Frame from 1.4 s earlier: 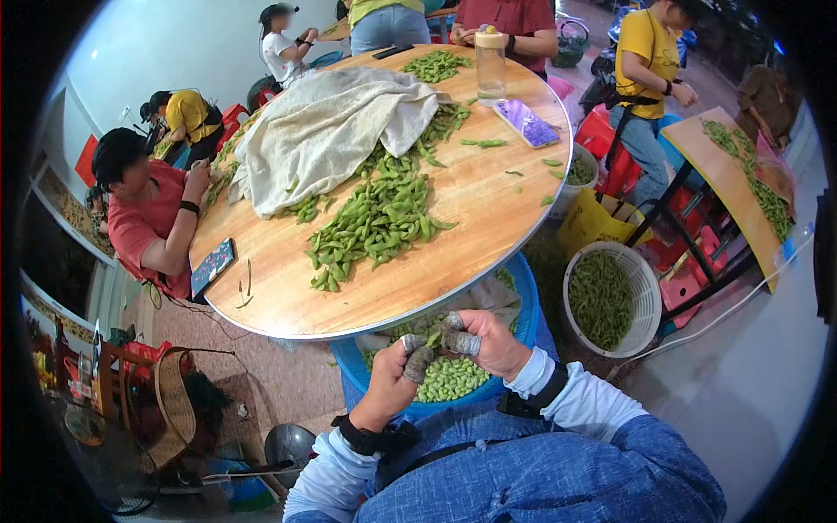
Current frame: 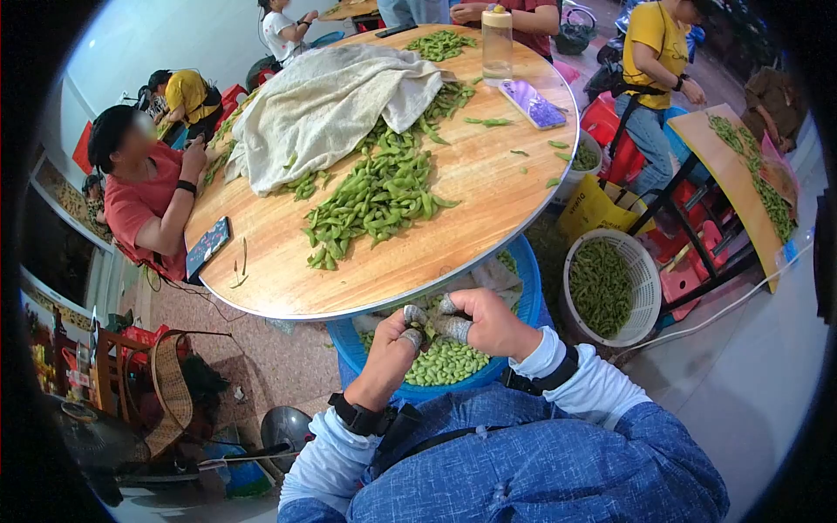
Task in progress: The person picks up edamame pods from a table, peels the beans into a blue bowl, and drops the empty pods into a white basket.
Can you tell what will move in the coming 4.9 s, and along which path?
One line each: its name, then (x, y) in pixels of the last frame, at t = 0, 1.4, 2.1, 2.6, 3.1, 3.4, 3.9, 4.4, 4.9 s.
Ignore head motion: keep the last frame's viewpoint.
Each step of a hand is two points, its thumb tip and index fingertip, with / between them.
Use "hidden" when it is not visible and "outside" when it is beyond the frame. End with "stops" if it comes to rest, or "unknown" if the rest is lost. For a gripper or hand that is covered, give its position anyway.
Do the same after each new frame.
green edamame pod: hidden hidden hidden (408, 301) (409, 314) (422, 318) stops
left hand: (425, 331)/(439, 314) (422, 255)/(413, 249) (403, 295)/(404, 284) (395, 315)/(388, 297) (400, 340)/(403, 319) (399, 346)/(402, 329) (398, 352)/(404, 331) (417, 340)/(413, 328) (419, 325)/(422, 323)
right hand: (437, 327)/(429, 322) (495, 275)/(486, 275) (418, 273)/(423, 283) (423, 291)/(417, 293) (421, 310)/(411, 305) (432, 317)/(429, 325) (439, 323)/(431, 326) (433, 320)/(421, 320) (433, 324)/(422, 317)

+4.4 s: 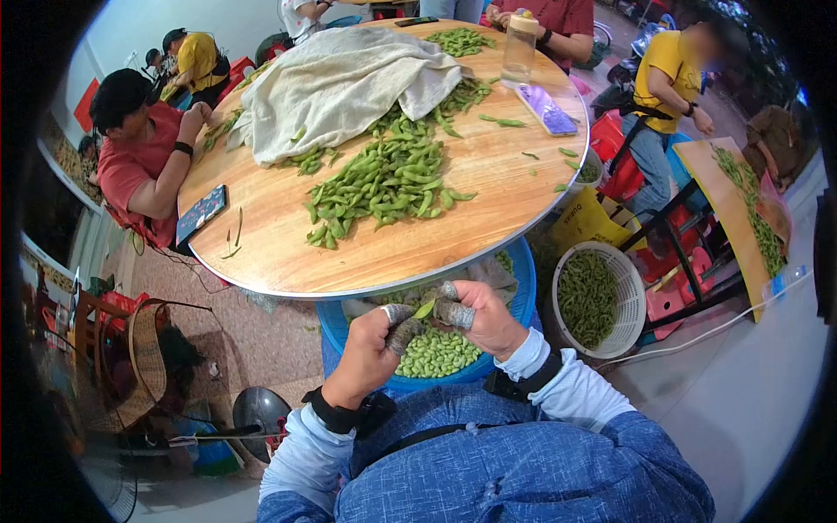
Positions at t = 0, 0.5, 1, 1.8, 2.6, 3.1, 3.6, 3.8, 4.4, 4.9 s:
green edamame pod: hidden hidden hidden hidden (361, 235) (401, 295) (397, 320) (399, 325) (406, 334) (413, 336)
left hand: (419, 328)/(416, 315) (423, 312)/(424, 311) (410, 314)/(427, 303) (394, 209)/(393, 194) (355, 219)/(356, 206) (397, 296)/(390, 273) (384, 326)/(389, 326) (394, 333)/(398, 337) (398, 342)/(404, 341) (416, 345)/(421, 335)
right hand: (438, 309)/(425, 307) (436, 313)/(424, 305) (438, 322)/(440, 314) (547, 272)/(544, 265) (439, 300)/(432, 287) (429, 302)/(419, 299) (419, 323)/(410, 327) (415, 325)/(410, 334) (415, 335)/(409, 342) (424, 337)/(417, 340)

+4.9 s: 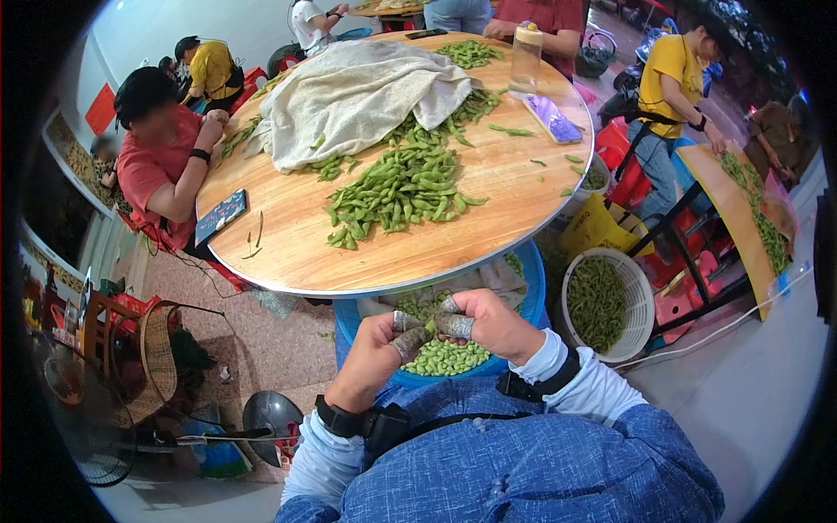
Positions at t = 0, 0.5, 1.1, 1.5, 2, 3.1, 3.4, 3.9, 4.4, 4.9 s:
green edamame pod: (430, 327) (437, 297) (442, 295) (447, 294) (452, 293) (449, 284) (451, 285) (449, 283) (442, 286) (434, 299)
left hand: (434, 334)/(438, 325) (420, 325)/(425, 297) (431, 309)/(429, 295) (424, 304)/(429, 291) (442, 312)/(445, 297) (444, 304)/(443, 291) (429, 325)/(430, 305) (430, 319)/(431, 302) (429, 301)/(439, 308) (434, 313)/(436, 304)
right hand: (441, 328)/(434, 331) (446, 298)/(432, 290) (450, 299)/(440, 289) (459, 305)/(458, 295) (467, 281)/(463, 287) (453, 291)/(446, 292) (458, 292)/(451, 297) (459, 297)/(450, 301) (447, 302)/(436, 295) (448, 315)/(441, 306)

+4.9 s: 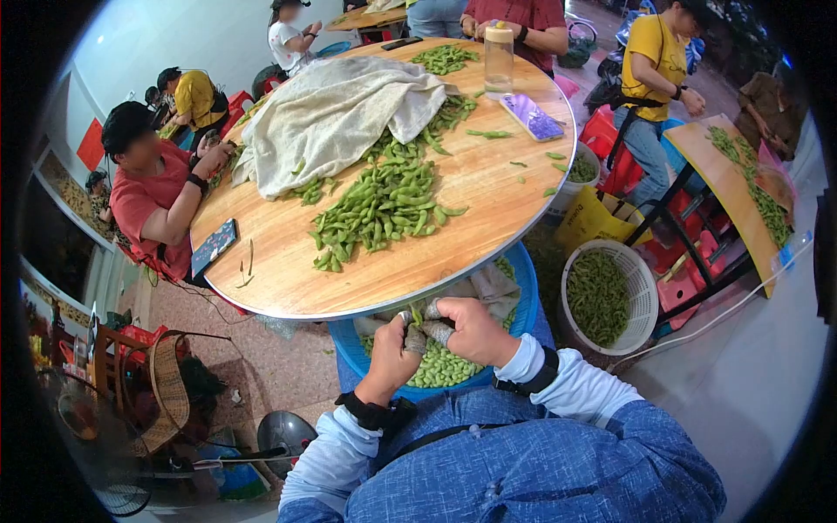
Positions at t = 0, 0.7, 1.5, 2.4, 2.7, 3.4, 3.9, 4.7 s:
green edamame pod: hidden hidden (423, 282) (421, 273) (408, 265) (403, 262) hidden hidden
left hand: (419, 329)/(421, 319) (383, 238)/(375, 228) (410, 292)/(411, 280) (420, 289)/(411, 283) (390, 259)/(405, 271) (393, 264)/(397, 266) (392, 263)/(402, 257) (385, 268)/(393, 254)
right hand: (432, 330)/(424, 322) (547, 274)/(542, 264) (444, 280)/(434, 287) (433, 269)/(428, 277) (424, 260)/(418, 269) (422, 265)/(418, 260) (414, 265)/(415, 260) (570, 238)/(567, 232)

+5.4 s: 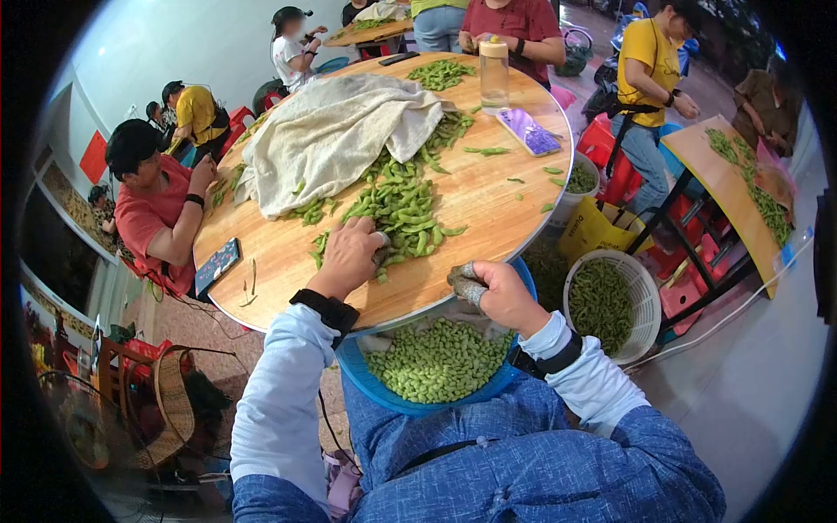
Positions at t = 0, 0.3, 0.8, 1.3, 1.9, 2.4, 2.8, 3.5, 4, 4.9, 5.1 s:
green edamame pod: hidden hidden (411, 308) (421, 311) (414, 307) (412, 309) (414, 320) (572, 249) hidden hidden hidden
green edamame pod: hidden hidden hidden hidden hidden hidden hidden hidden hidden (424, 333) (457, 301)
left hand: (376, 251)/(380, 244) (342, 223)/(339, 216) (399, 305)/(402, 308) (410, 313)/(410, 316) (412, 311)/(411, 312) (411, 309)/(419, 318) (404, 324)/(419, 318) (382, 283)/(372, 276) (378, 295)/(375, 279) (425, 340)/(423, 330) (401, 309)/(390, 298)
right hand: (457, 285)/(452, 284) (439, 289)/(431, 284) (430, 308)/(419, 312) (434, 310)/(423, 313) (425, 304)/(412, 304) (425, 313)/(416, 309) (425, 327)/(419, 323) (583, 250)/(578, 251) (603, 266)/(613, 252) (463, 332)/(452, 325) (490, 305)/(485, 294)

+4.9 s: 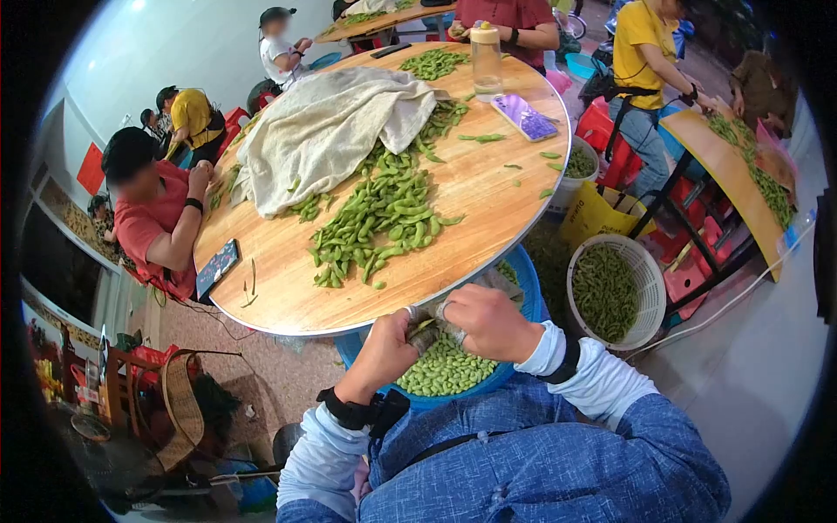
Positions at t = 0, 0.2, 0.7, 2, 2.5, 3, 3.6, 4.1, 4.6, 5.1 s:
green edamame pod: (424, 326) (456, 292) (585, 250) hidden hidden hidden hidden hidden hidden hidden
green edamame pod: hidden hidden hidden (398, 300) (401, 293) (385, 290) (392, 299) (425, 310) (401, 318) (421, 304)
left hand: (425, 333)/(423, 322) (400, 302)/(388, 292) (406, 308)/(399, 294) (378, 288)/(394, 303) (395, 307)/(404, 311) (380, 305)/(382, 313) (399, 315)/(387, 307) (414, 330)/(411, 311) (390, 309)/(405, 320) (416, 319)/(413, 311)
right hand: (463, 324)/(451, 317) (490, 295)/(484, 284) (602, 261)/(605, 253) (437, 296)/(427, 288) (419, 298)/(404, 301) (395, 289)/(390, 297) (395, 297)/(389, 296) (427, 310)/(420, 309) (411, 324)/(404, 314) (423, 312)/(415, 307)

